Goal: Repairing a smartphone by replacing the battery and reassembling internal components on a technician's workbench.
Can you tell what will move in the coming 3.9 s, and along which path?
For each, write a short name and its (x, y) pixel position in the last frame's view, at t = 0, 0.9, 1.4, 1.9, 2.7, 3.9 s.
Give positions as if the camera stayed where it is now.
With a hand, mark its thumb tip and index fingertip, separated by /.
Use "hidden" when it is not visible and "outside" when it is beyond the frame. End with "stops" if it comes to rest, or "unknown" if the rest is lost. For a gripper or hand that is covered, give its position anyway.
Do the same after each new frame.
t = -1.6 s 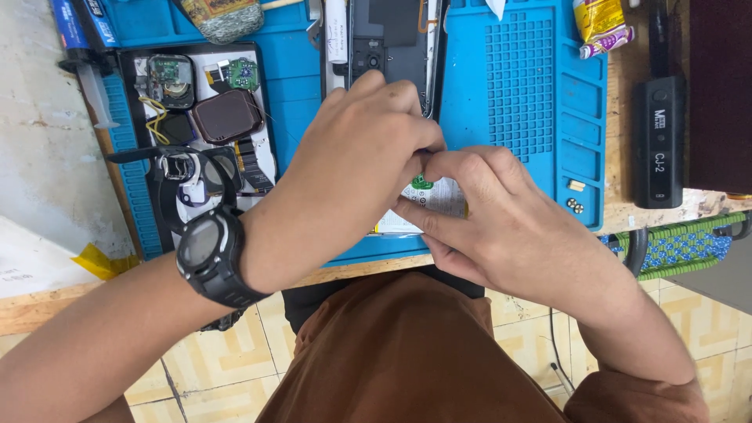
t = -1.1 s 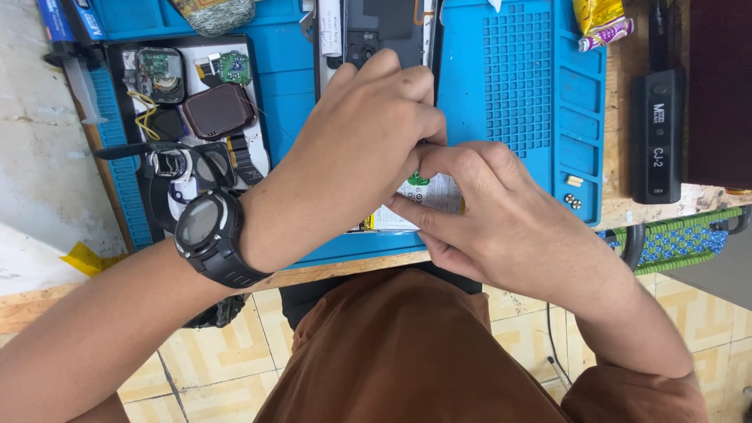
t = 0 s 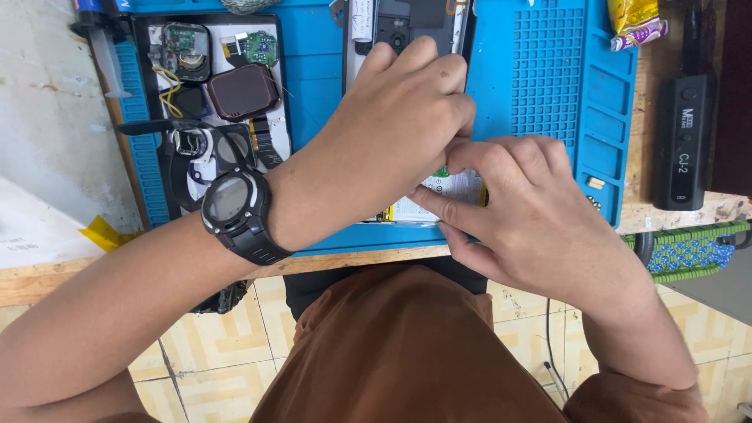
left hand: (456, 126)/(444, 143) (472, 131)/(447, 141) (416, 239)/(421, 220) (388, 243)/(404, 227) (377, 239)/(384, 235) (398, 227)/(400, 226)
right hand: (440, 209)/(411, 183) (471, 219)/(448, 191) (500, 220)/(496, 185) (390, 171)/(387, 164) (407, 175)/(404, 168) (430, 253)/(428, 203)

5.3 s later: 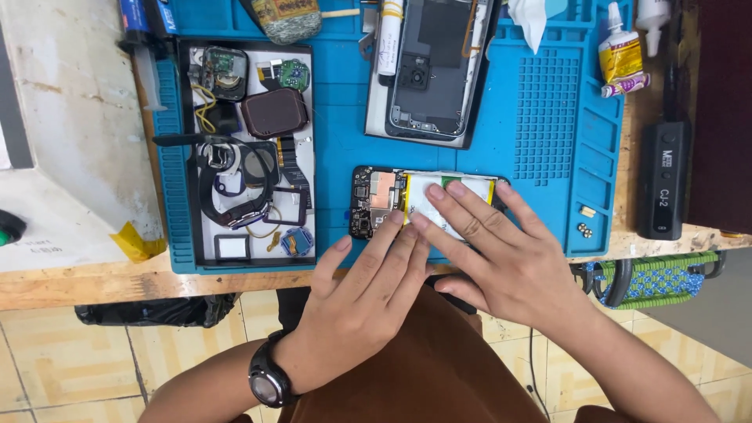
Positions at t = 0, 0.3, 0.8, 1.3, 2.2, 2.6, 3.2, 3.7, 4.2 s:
left hand: (427, 263)/(423, 241) (393, 256)/(405, 241) (399, 238)/(407, 240) (422, 227)/(415, 234) (466, 233)/(464, 243) (487, 240)/(471, 244) (441, 244)/(465, 228) (439, 237)/(462, 231) (440, 236)/(463, 198)
right hand: (431, 288)/(416, 217) (422, 263)/(418, 209) (434, 241)/(422, 209) (479, 227)/(450, 207) (511, 242)/(485, 226) (508, 239)/(491, 220) (463, 268)/(474, 222) (475, 236)/(471, 221) (477, 230)/(465, 217)

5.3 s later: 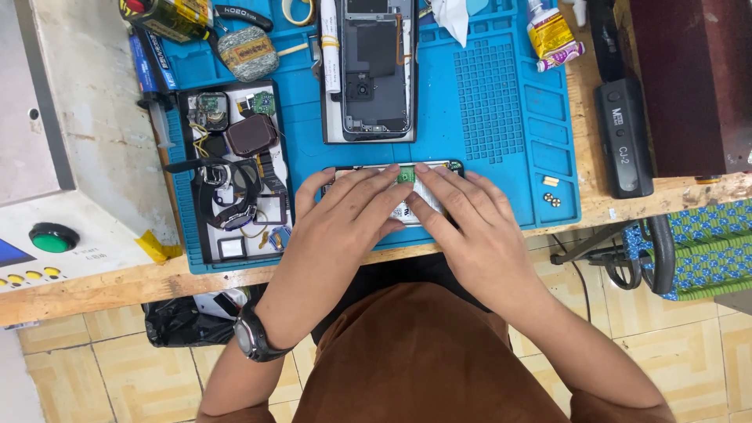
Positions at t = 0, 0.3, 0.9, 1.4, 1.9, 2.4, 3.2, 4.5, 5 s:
gold-handled scissors: hidden hidden hidden hidden outside (523, 299) (505, 208) (474, 178) (497, 198)
left hand: (398, 223)/(407, 187) (395, 188)/(394, 153) (382, 172)/(383, 171) (358, 160)/(370, 177) (369, 163)/(365, 182) (389, 177)/(380, 184) (381, 164)/(367, 178) (379, 147)/(365, 172) (366, 155)/(366, 171)
right hand: (429, 212)/(411, 195) (434, 208)/(411, 197) (525, 151)/(503, 111) outside unknown

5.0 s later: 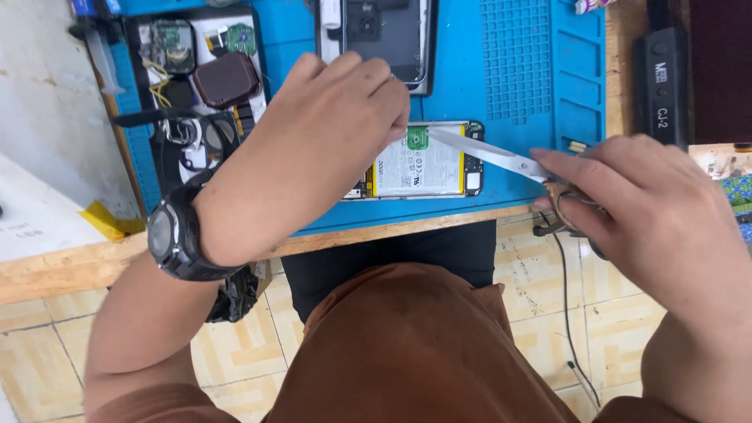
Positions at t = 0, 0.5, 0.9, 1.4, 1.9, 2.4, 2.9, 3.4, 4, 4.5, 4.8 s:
gold-handled scissors: (525, 168) (486, 233) (435, 231) (437, 223) (437, 222) (578, 186) (553, 163) (547, 156) (539, 183) (492, 141) (492, 142)
left hand: (379, 113)/(379, 133) (411, 128)/(398, 123) (418, 125)/(402, 133) (412, 113)/(396, 129) (386, 96)/(375, 99) (456, 122)/(476, 107) (473, 130)/(465, 130) (469, 130)/(464, 130) (451, 135)/(453, 136) (447, 127)/(443, 134) (446, 126)/(442, 133)
right hand: (553, 201)/(546, 156) (509, 237)/(516, 217) (466, 224)/(463, 213) (460, 223)/(467, 213) (462, 221)/(465, 200) (591, 214)/(608, 182) (584, 193)/(588, 154) (584, 174)/(580, 155) (556, 211)/(565, 181) (482, 188)/(496, 155) (475, 186)/(498, 155)

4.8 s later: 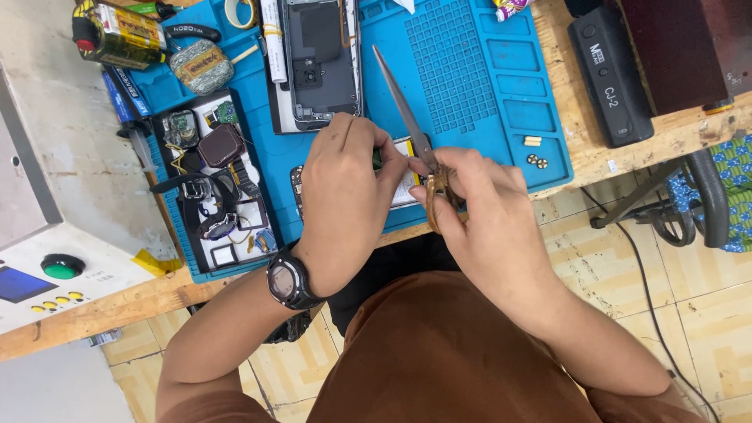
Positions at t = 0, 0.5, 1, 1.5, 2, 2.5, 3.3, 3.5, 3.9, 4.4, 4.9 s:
opened smartphone with white battery: (399, 186) (399, 186) (399, 186) (399, 186) (399, 186) (399, 186) (366, 187) (381, 188) (396, 211) (413, 222) (414, 225)
gold-handled scissors: (425, 153) (419, 151) (416, 154) (457, 144) hidden hidden hidden hidden hidden hidden hidden
left hand: (386, 147)/(380, 153) (373, 148)/(377, 155) (368, 144)/(370, 161) (307, 215)/(308, 206) (242, 333)/(249, 317) (225, 337)/(233, 327) (233, 343)/(237, 362) (253, 354)/(261, 360) (331, 312)/(319, 259) (351, 291)/(354, 276) (365, 304)/(359, 270)
right hand: (420, 195)/(431, 164) (423, 195)/(429, 166) (422, 194)/(430, 167) (460, 193)/(452, 147) outside unknown

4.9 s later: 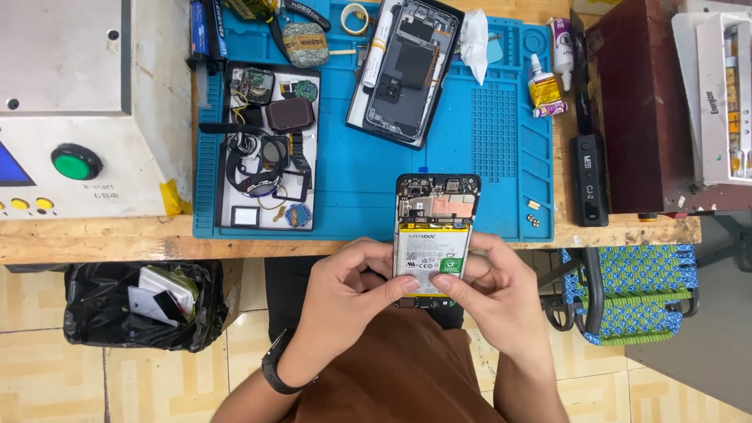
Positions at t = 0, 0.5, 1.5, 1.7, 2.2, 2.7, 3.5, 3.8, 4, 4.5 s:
opened smartphone with white battery: (432, 239) (438, 250) (425, 248) (467, 237) (494, 199) (498, 199) (514, 189) (550, 162) (523, 218) (523, 218)
dark phone back housing: (409, 71) (409, 71) (409, 71) (409, 71) (409, 71) (396, 93) (378, 82) (380, 86) (390, 93) (384, 87)
left hand: (414, 282)/(408, 255) (418, 290)/(412, 271) (404, 270)/(405, 242) (385, 224)/(394, 199) (398, 157)/(400, 130) (379, 130)/(368, 114) (341, 107)/(348, 94) (346, 110)/(352, 97) (346, 107)/(355, 92) (337, 105)/(344, 92)
right hand: (440, 280)/(447, 240) (464, 240)/(473, 232) (453, 266)/(454, 226) (488, 255)/(491, 219) (501, 220)/(505, 186) (498, 215)/(501, 182) (495, 200)/(506, 178) (457, 188)/(460, 165) (448, 132)/(440, 118) (440, 96)/(426, 71)

